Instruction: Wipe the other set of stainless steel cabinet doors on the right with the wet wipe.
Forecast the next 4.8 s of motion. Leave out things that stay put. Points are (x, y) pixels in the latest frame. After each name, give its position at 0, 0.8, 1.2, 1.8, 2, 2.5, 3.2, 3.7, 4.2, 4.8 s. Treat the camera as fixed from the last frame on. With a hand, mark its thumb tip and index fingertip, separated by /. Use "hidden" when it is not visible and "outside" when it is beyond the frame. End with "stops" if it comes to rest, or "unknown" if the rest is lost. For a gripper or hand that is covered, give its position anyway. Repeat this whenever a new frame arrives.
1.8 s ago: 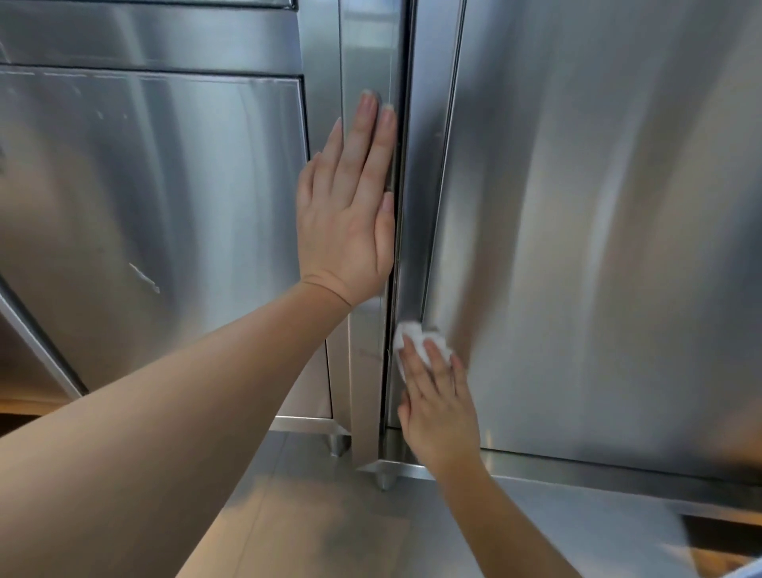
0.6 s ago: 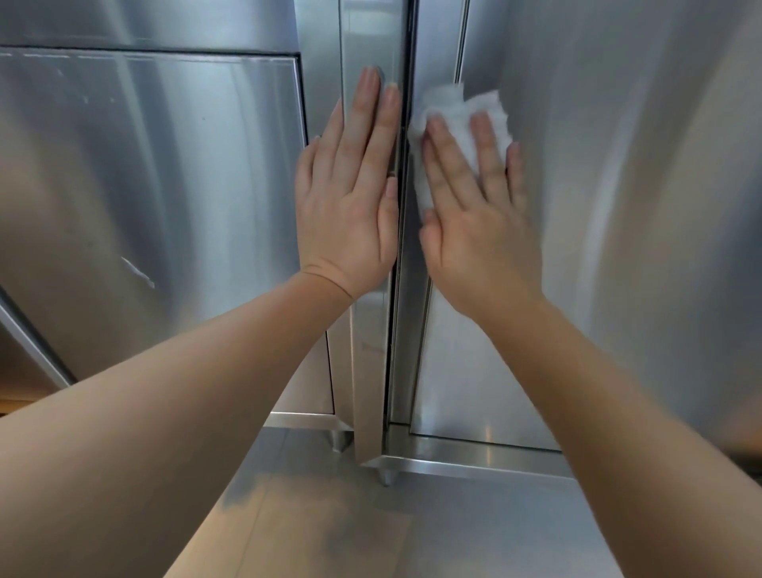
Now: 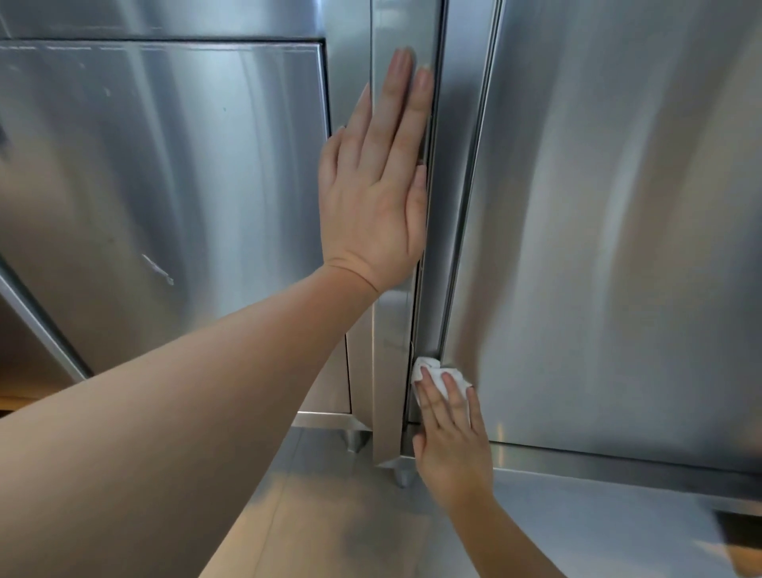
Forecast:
white wet wipe: (438, 379) (436, 391) (460, 247) (460, 267) (455, 262) (370, 172) hidden hidden hidden hidden
left hand: (416, 160)/(409, 79) (413, 159)/(406, 75) (416, 161)/(405, 79) (417, 163)/(412, 85) (417, 164)/(412, 83) (303, 64)/(325, 28) unknown
right hand: (424, 429)/(423, 378) (437, 441)/(429, 393) (440, 308)/(436, 248) (461, 320)/(449, 269) (463, 299)/(456, 273) (355, 227)/(358, 198) unknown

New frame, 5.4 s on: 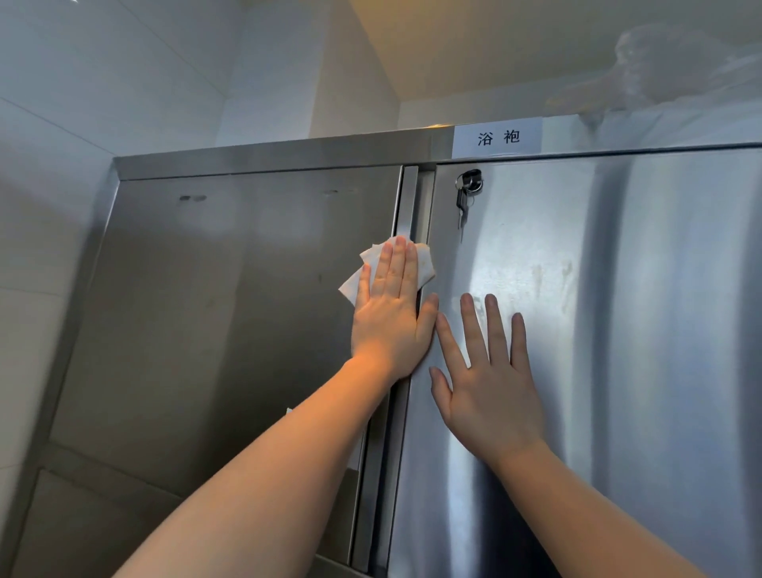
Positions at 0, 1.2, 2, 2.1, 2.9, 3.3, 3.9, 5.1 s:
white wet wipe: (388, 271) (412, 199) (416, 206) (419, 194) (414, 229) (415, 227) (411, 254) (412, 270)
left hand: (428, 292)/(405, 244) (455, 212)/(424, 172) (467, 219)/(432, 179) (468, 205)/(432, 164) (471, 237)/(425, 193) (472, 233)/(425, 190) (469, 264)/(421, 220) (464, 282)/(420, 240)
right hand: (439, 362)/(447, 311) (438, 366)/(447, 314) (438, 368)/(449, 316) (439, 367)/(449, 313) (438, 367)/(449, 319) (437, 366)/(449, 318) (488, 387)/(521, 334) (485, 385)/(521, 332)

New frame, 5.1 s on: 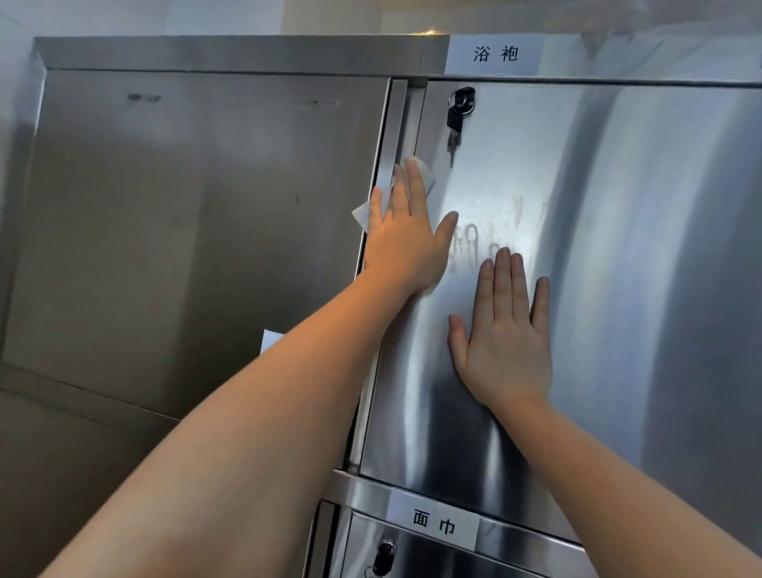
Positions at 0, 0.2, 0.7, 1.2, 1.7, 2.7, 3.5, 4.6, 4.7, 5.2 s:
white wet wipe: (395, 195) (379, 278) (387, 239) (386, 260) (397, 219) (406, 185) (386, 278) (360, 415) (360, 422) (356, 438)
left hand: (447, 211)/(405, 164) (436, 300)/(393, 248) (445, 260)/(400, 210) (428, 296)/(403, 252) (468, 250)/(406, 200) (476, 212)/(410, 161) (447, 304)/(391, 252) (419, 438)/(364, 389) (417, 451)/(361, 402) (426, 459)/(369, 415)
right hand: (459, 310)/(497, 261) (457, 309)/(497, 260) (459, 311)/(498, 260) (459, 311)/(498, 261) (460, 312)/(498, 261) (460, 311)/(495, 260) (464, 329)/(490, 282) (434, 409)/(451, 358) stops

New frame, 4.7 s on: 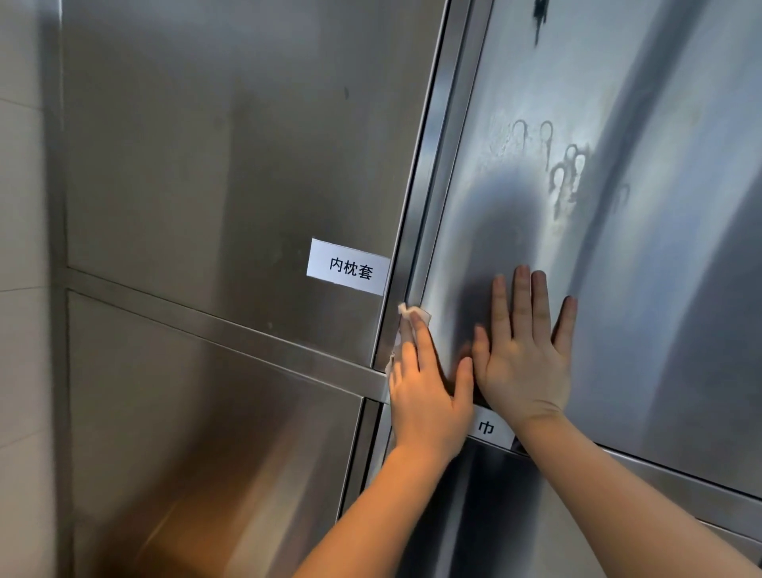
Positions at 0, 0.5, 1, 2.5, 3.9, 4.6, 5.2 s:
white wet wipe: (408, 330) (405, 345) (427, 259) (442, 185) (452, 164) (405, 343) (400, 348)
left hand: (465, 359)/(410, 312) (476, 365)/(416, 326) (486, 289)/(438, 242) (510, 211)/(446, 166) (521, 213)/(458, 144) (473, 376)/(409, 330) (396, 376)/(410, 328)
right hand: (482, 322)/(504, 273) (484, 323)/(505, 273) (482, 326)/(508, 273) (484, 324)/(506, 278) (486, 323)/(508, 274) (483, 327)/(504, 277) (477, 438)/(469, 381)

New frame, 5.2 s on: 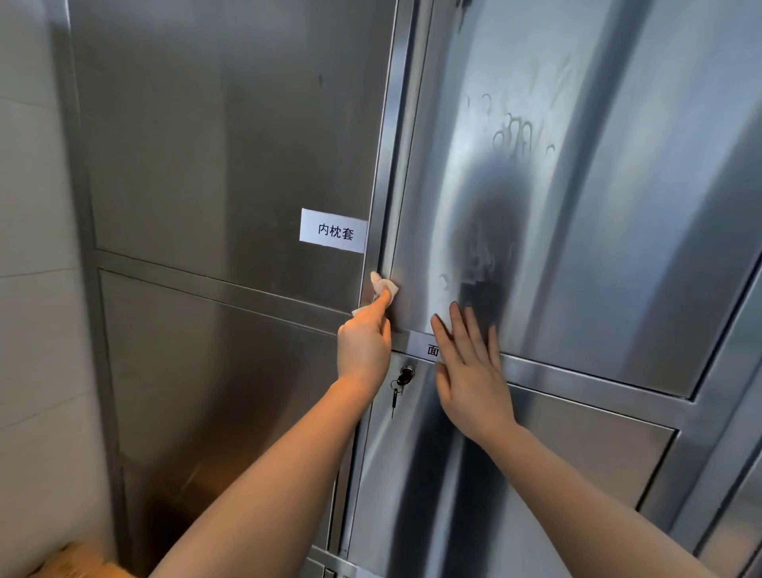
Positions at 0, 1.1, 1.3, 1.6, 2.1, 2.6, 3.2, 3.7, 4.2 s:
white wet wipe: (379, 293) (358, 357) (363, 380) (368, 363) (369, 362) (369, 359) (368, 361) (365, 380) (369, 363)
left hand: (377, 317)/(385, 276) (399, 392)/(378, 353) (409, 417)/(380, 374) (415, 381)/(375, 343) (404, 383)/(370, 349) (403, 390)/(373, 351) (400, 400)/(373, 357) (396, 422)/(372, 375) (403, 401)/(376, 358)
right hand: (442, 361)/(437, 318) (410, 420)/(419, 377) stops

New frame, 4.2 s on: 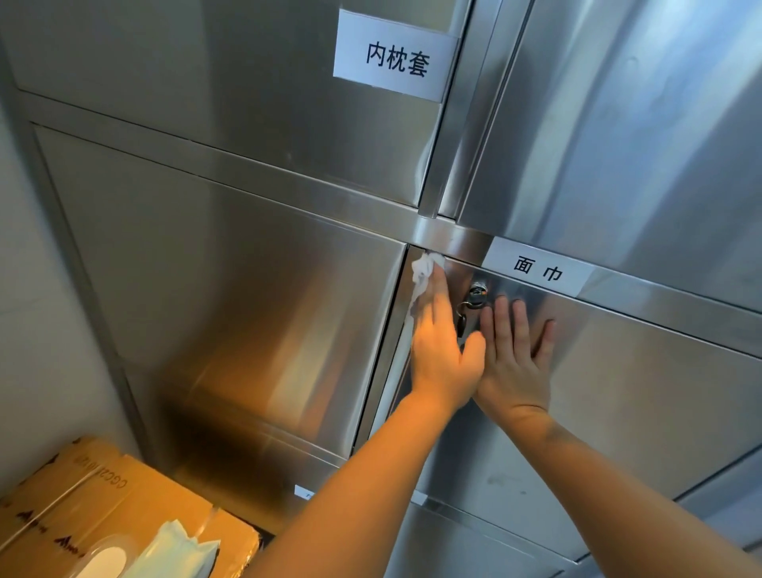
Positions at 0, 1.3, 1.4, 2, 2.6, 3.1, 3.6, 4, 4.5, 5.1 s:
white wet wipe: (424, 277) (401, 346) (398, 356) (387, 396) (395, 372) (392, 379) (395, 373) (394, 368) (387, 392) (391, 380)
left hand: (469, 328)/(432, 270) (434, 384)/(408, 340) (429, 395)/(404, 351) (425, 428)/(390, 384) (433, 396)/(395, 358) (429, 405)/(396, 370) (431, 401)/(395, 366) (442, 405)/(399, 354) (428, 414)/(396, 375) (435, 419)/(403, 356)
right hand: (468, 348)/(490, 302) (469, 338)/(493, 297) (472, 352)/(490, 311) (434, 387)/(459, 357) (444, 395)/(459, 362) (439, 392)/(459, 359) stops

